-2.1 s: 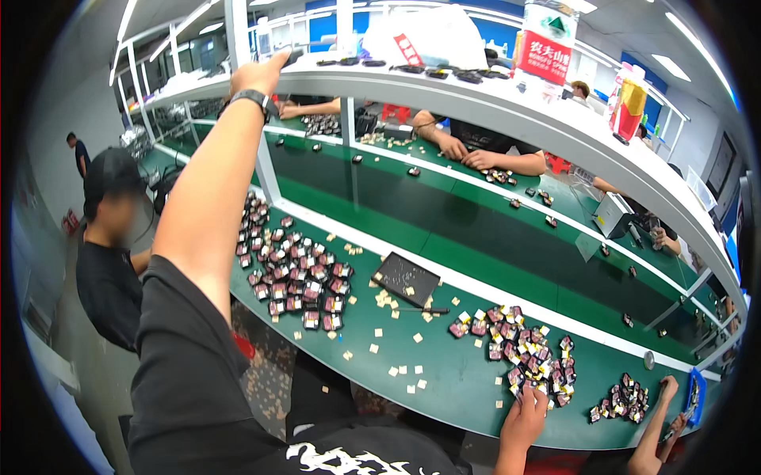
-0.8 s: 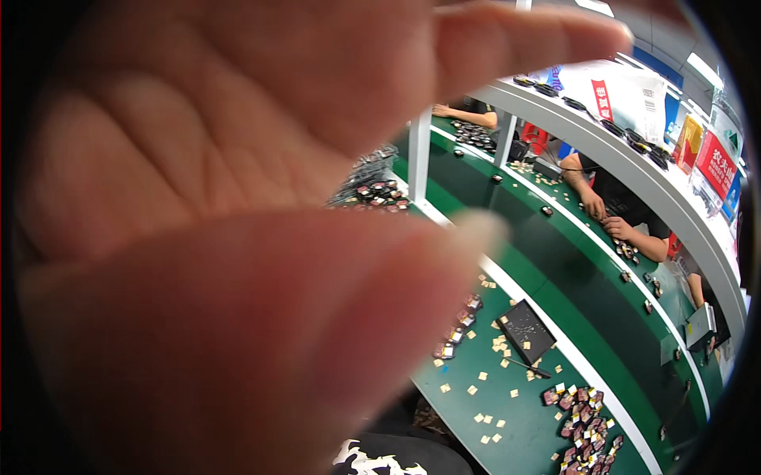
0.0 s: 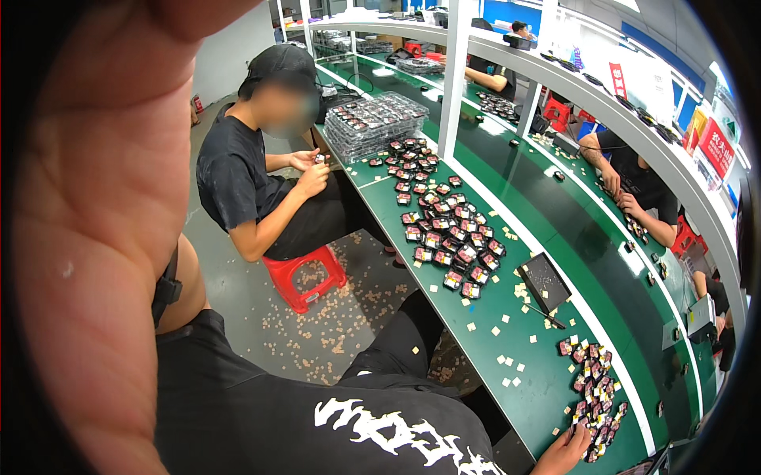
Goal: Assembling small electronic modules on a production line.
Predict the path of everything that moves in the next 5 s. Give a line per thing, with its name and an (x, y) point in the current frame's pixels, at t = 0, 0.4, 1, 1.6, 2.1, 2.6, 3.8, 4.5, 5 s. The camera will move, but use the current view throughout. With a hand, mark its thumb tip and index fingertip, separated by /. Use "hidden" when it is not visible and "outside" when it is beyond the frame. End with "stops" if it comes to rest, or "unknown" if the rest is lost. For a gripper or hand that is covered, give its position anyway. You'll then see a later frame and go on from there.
small black module with pink circuit board: hidden hidden hidden (517, 373) (510, 364) (504, 365) (454, 356) (476, 369) (515, 380)
left hand: (45, 173)/(121, 5) (308, 411)/outside (483, 370)/(494, 359) (522, 382)/(527, 387) (509, 370)/(520, 358) (495, 370)/(511, 356) (449, 353)/(467, 346) (468, 368)/(483, 359) (500, 383)/(518, 372)
right hand: (571, 429)/(581, 423) (567, 436)/(577, 428) (564, 448)/(574, 439) (518, 400)/(519, 386) (533, 390)/(525, 397) (526, 396)/(526, 397) (466, 386)/(480, 383) (475, 378)/(482, 377) (512, 382)/(513, 378)

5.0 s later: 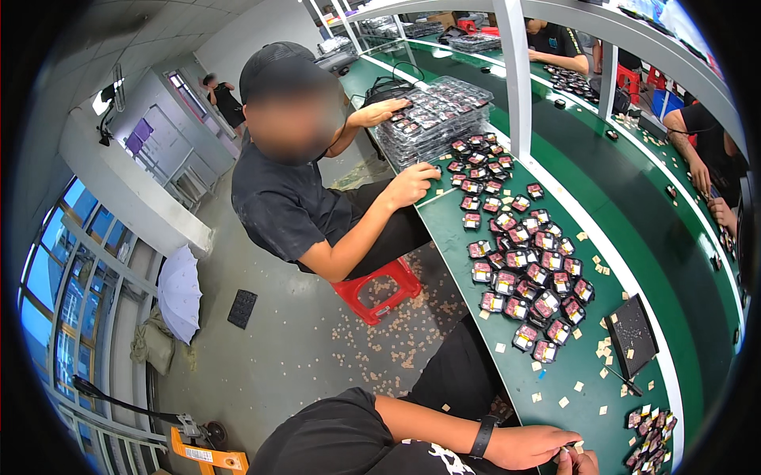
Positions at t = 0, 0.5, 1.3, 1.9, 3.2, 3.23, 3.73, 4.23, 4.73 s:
small black module with pink circuit board: (571, 450) (563, 456) (557, 392) (520, 278) hidden hidden hidden hidden hidden
small black module with pink circuit board: hidden hidden hidden hidden (572, 444) (572, 444) (562, 456) (559, 452) (557, 460)
metal tweezers: hidden hidden hidden hidden (577, 466) (578, 465) (567, 465) (567, 473) (558, 473)
left hand: (554, 451)/(578, 439) (554, 457)/(577, 452) (556, 397)/(575, 382) (521, 285)/(524, 271) (565, 452)/(586, 431) (564, 452)/(585, 431) (554, 451)/(582, 443) (557, 454)/(573, 442) (558, 458)/(575, 449)
right hand: (566, 455)/(569, 449) (562, 457)/(571, 458) outside outside (575, 471)/outside (574, 472)/outside (551, 472)/(558, 474) outside outside

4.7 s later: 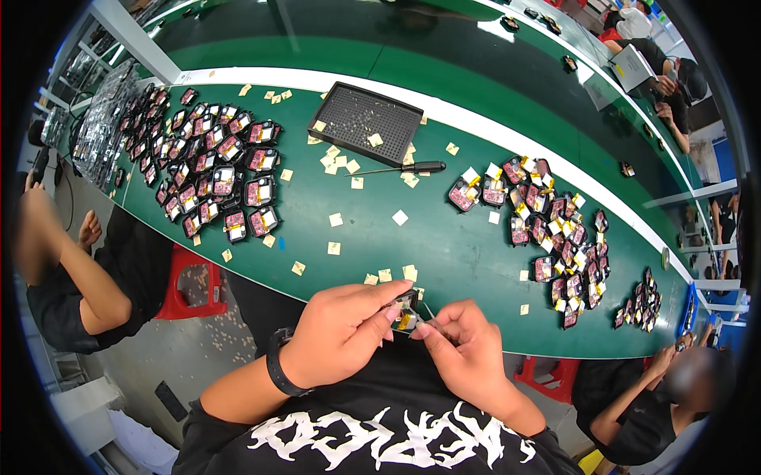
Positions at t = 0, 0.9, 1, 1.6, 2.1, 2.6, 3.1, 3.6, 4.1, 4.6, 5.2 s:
small black module with pink circuit board: (403, 309) (408, 312) (409, 312) (413, 327) (407, 332) (409, 348) (401, 369) (398, 377) (393, 387) (391, 362) (399, 372)
metal tweezers: (430, 316) (431, 310) (431, 310) (451, 319) (450, 332) (425, 369) (416, 390) (423, 394) (417, 409) (443, 395) (419, 384)
left hand: (391, 312)/(407, 286) (400, 326)/(409, 304) (400, 327)/(410, 305) (404, 344)/(422, 321) (398, 346)/(418, 314) (397, 360)/(425, 333) (393, 374)/(418, 361) (386, 379)/(417, 373) (365, 391)/(414, 379) (379, 366)/(407, 346) (373, 376)/(420, 336)
right hand: (422, 329)/(439, 322) (422, 324)/(425, 317) (422, 324)/(424, 317) (420, 329)/(431, 320) (435, 340)/(438, 327) (425, 364)/(423, 350) (413, 385)/(412, 371) (423, 396)/(416, 376) (415, 400)/(402, 387) (424, 394)/(446, 378) (447, 388)/(442, 373)

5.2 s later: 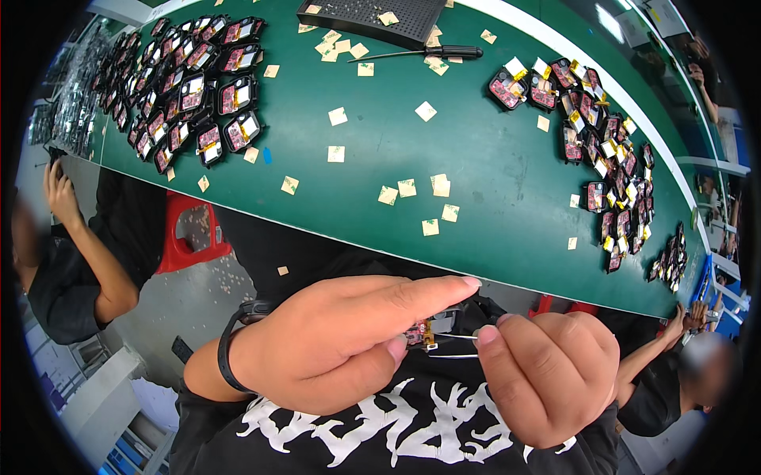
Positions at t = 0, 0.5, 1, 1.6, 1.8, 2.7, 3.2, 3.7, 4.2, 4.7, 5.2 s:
small black module with pink circuit board: (430, 327) (427, 327) (422, 322) (376, 271) (269, 178) (233, 136) stops
small black module with pink circuit board: (507, 88) (507, 88) (507, 88) (507, 88) (507, 88) (455, 156) (407, 202) (413, 200) (409, 200) (445, 196) (439, 194)
metal tweezers: (459, 346) (439, 351) (431, 344) (506, 248) (522, 167) (466, 242) (443, 221) (451, 215) (464, 208) (476, 201) (481, 194)
left hand: (397, 337)/(467, 279) (385, 334)/(461, 282) (386, 334)/(454, 277) (351, 276)/(394, 235) (254, 182)/(263, 159) (376, 191)/(396, 147) (412, 218)/(413, 159) (408, 212)/(418, 168) (411, 211)/(425, 174) (438, 210)/(455, 170) (435, 204)/(456, 165)
right hand: (494, 349)/(495, 333) (479, 356)/(472, 336) (473, 342)/(467, 331) (529, 264)/(534, 245) (522, 172)/(534, 139) (491, 215)/(476, 181) (449, 249)/(466, 234) (435, 239)/(453, 233) (424, 207)/(428, 184) (466, 209)/(470, 198) (457, 208)/(454, 202)

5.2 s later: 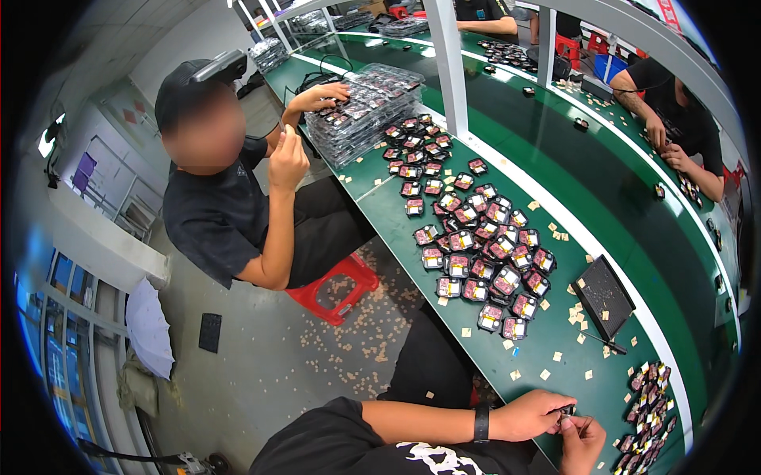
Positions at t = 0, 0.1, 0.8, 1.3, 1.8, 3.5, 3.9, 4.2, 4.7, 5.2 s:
small black module with pink circuit board: (565, 412) (566, 412) (564, 413) (558, 412) (479, 273) hidden hidden hidden hidden hidden
small black module with pink circuit board: hidden hidden hidden hidden hidden hidden hidden (576, 432) (565, 408) (550, 394)
metal tweezers: (578, 420) (579, 420) (588, 416) hidden hidden hidden hidden hidden hidden (563, 414)
left hand: (557, 416)/(577, 400) (557, 415)/(576, 400) (565, 412)/(575, 413) (560, 405)/(567, 407) (482, 276)/(482, 258) unknown
right hand: (565, 422)/(563, 419) (565, 421)/(564, 417) (566, 415)/(571, 410) (589, 416)/(585, 416) (624, 440)/(641, 430) (632, 424)/(641, 416) (640, 441)/(648, 433) (587, 445)/(590, 435) (580, 423)/(576, 419) (559, 424)/(563, 419)

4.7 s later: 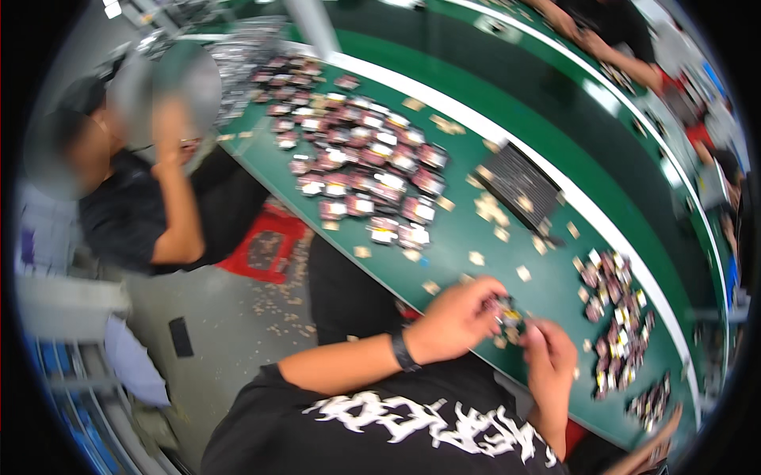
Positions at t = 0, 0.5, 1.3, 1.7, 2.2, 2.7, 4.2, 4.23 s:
small black module with pink circuit board: (508, 317) (487, 304) (481, 306) (486, 305) (486, 305) (484, 302) (484, 295) (482, 292)
left hand: (496, 313)/(504, 294) (482, 310)/(484, 293) (480, 308)/(483, 298) (481, 310)/(483, 301) (481, 303)/(485, 287) (479, 306)/(495, 282) (479, 304)/(491, 282) (475, 297)/(485, 275)
right hand: (531, 333)/(526, 328) (506, 337)/(510, 331) (514, 332)/(521, 313) (506, 323)/(509, 317) (502, 333)/(509, 318) (491, 326)/(494, 316) (590, 310)/(605, 298) (590, 307)/(605, 292)

